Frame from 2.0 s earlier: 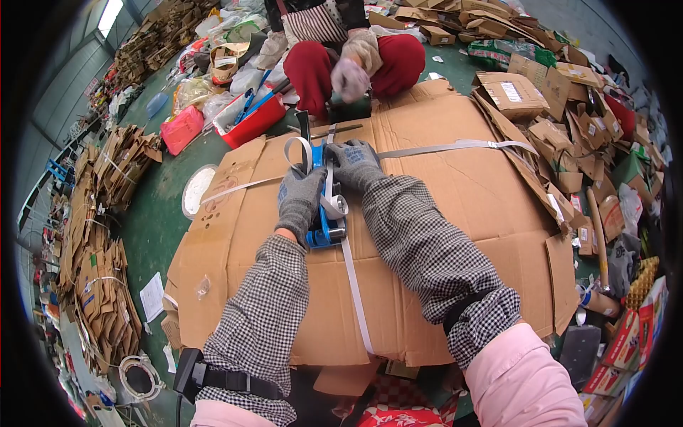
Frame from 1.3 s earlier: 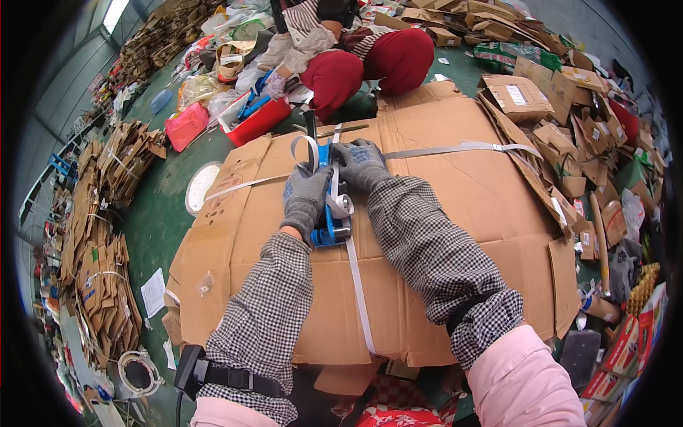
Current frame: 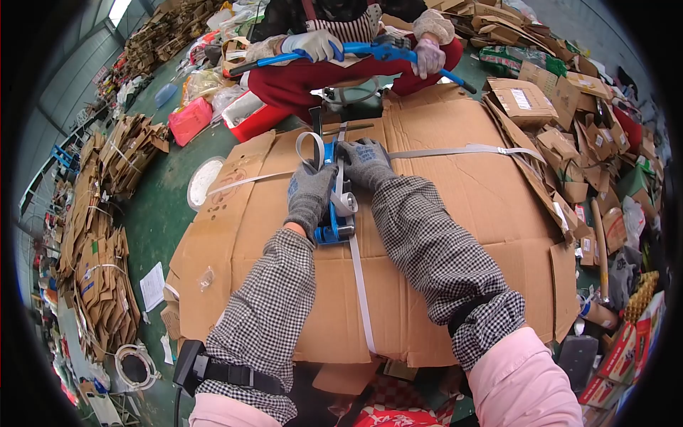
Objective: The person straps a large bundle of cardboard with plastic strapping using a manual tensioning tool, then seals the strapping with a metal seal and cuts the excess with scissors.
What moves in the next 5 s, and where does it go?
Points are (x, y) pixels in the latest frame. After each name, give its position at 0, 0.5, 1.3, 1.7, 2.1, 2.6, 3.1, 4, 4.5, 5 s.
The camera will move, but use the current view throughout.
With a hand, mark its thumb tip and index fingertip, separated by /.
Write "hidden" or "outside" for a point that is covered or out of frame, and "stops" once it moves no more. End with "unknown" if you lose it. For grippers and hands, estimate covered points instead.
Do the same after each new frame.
left hand: (333, 167)/(322, 171) (334, 166)/(323, 172) (333, 168)/(320, 169) (334, 166)/(319, 170) (335, 166)/(321, 170) (333, 167)/(320, 170) (333, 167)/(320, 172) (333, 164)/(317, 168) (336, 166)/(322, 173) (213, 357)/(205, 326)
right hand: (337, 165)/(341, 150) (338, 164)/(341, 148) (338, 162)/(342, 151) (339, 163)/(342, 151) (338, 162)/(341, 153) (339, 163)/(341, 152) (339, 162)/(342, 152) (341, 156)/(342, 141) (413, 281)/(405, 244) (415, 278)/(405, 246)

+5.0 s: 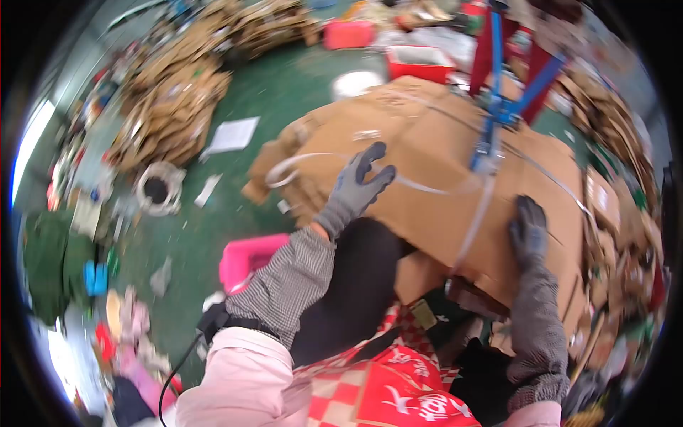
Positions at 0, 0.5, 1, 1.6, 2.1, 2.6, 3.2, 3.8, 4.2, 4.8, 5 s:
metal scissors: hidden (245, 279) (255, 284) (267, 227) (472, 299) (560, 189) (527, 150) (512, 142) (537, 164) (444, 227) (254, 250)
left hand: (394, 171)/(382, 153) (276, 287)/(264, 274) (256, 290)/(252, 296) (250, 255)/(246, 238) (445, 309)/(464, 288) (421, 136)/(417, 127) (422, 140)/(420, 132) (425, 139)/(421, 131) (420, 140)/(418, 132) (452, 204)/(465, 196) (241, 233)/(245, 222)
right hand: (515, 223)/(522, 198) (517, 219)/(521, 197) (522, 220)/(528, 200) (370, 264)/(377, 226) (463, 315)/(479, 287) (554, 209)/(562, 209) (524, 158)/(518, 154) (513, 149)/(512, 157) (530, 166)/(536, 179) (454, 264)/(468, 246) (409, 295)/(407, 262)

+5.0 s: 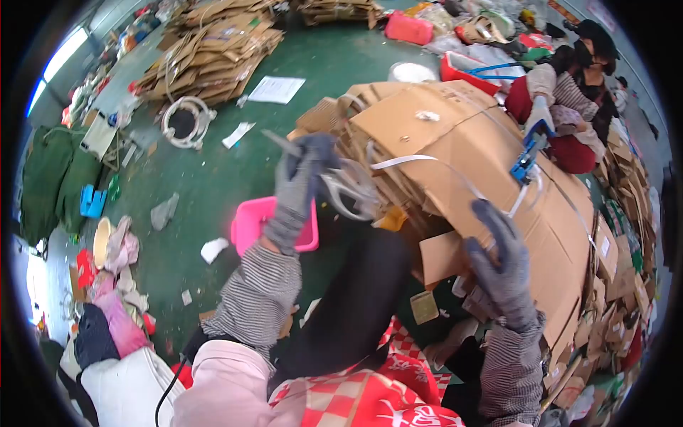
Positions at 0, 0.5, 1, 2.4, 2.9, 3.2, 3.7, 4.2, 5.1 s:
metal scissors: (322, 171) (281, 231) hidden hidden hidden hidden hidden hidden hidden
pink plastic bin: (267, 225) (267, 225) (264, 294) (285, 340) stops
length of white plastic strap: (427, 158) (427, 158) (427, 158) (439, 184) (377, 138) outside hidden hidden hidden
left hand: (318, 148)/(323, 140) (286, 240)/(273, 233) (283, 323)/(279, 312) (362, 186)/(361, 179) (285, 139)/(284, 136) outside (582, 202)/(606, 198) (466, 242)/(469, 230) (449, 218)/(443, 216)
right hand: (476, 242)/(483, 209) (498, 315)/(500, 299) (527, 327)/(529, 313) (545, 350)/(552, 338) (540, 346)/(547, 336) (538, 346)/(547, 336) (540, 356)/(546, 347) (541, 369)/(548, 359) (537, 365)/(548, 353)

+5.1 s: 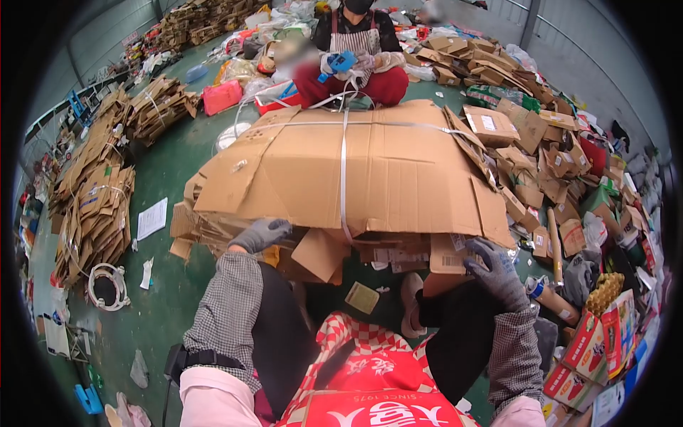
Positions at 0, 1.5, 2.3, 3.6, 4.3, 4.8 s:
large strapped cardboard bundle: (352, 176) (331, 187) (350, 225) (303, 244) (232, 301) (223, 300)
left hand: (288, 229)/(289, 230) (262, 206)/(266, 222) (328, 266)/(307, 247) (265, 335)/(264, 331) (211, 388)/(216, 393) (170, 382)/(167, 388)
right hand: (468, 264)/(472, 245) (513, 214)/(507, 217) (421, 333)/(423, 333) (454, 248)/(468, 252) (368, 266)/(386, 259) (342, 327)/(372, 317)

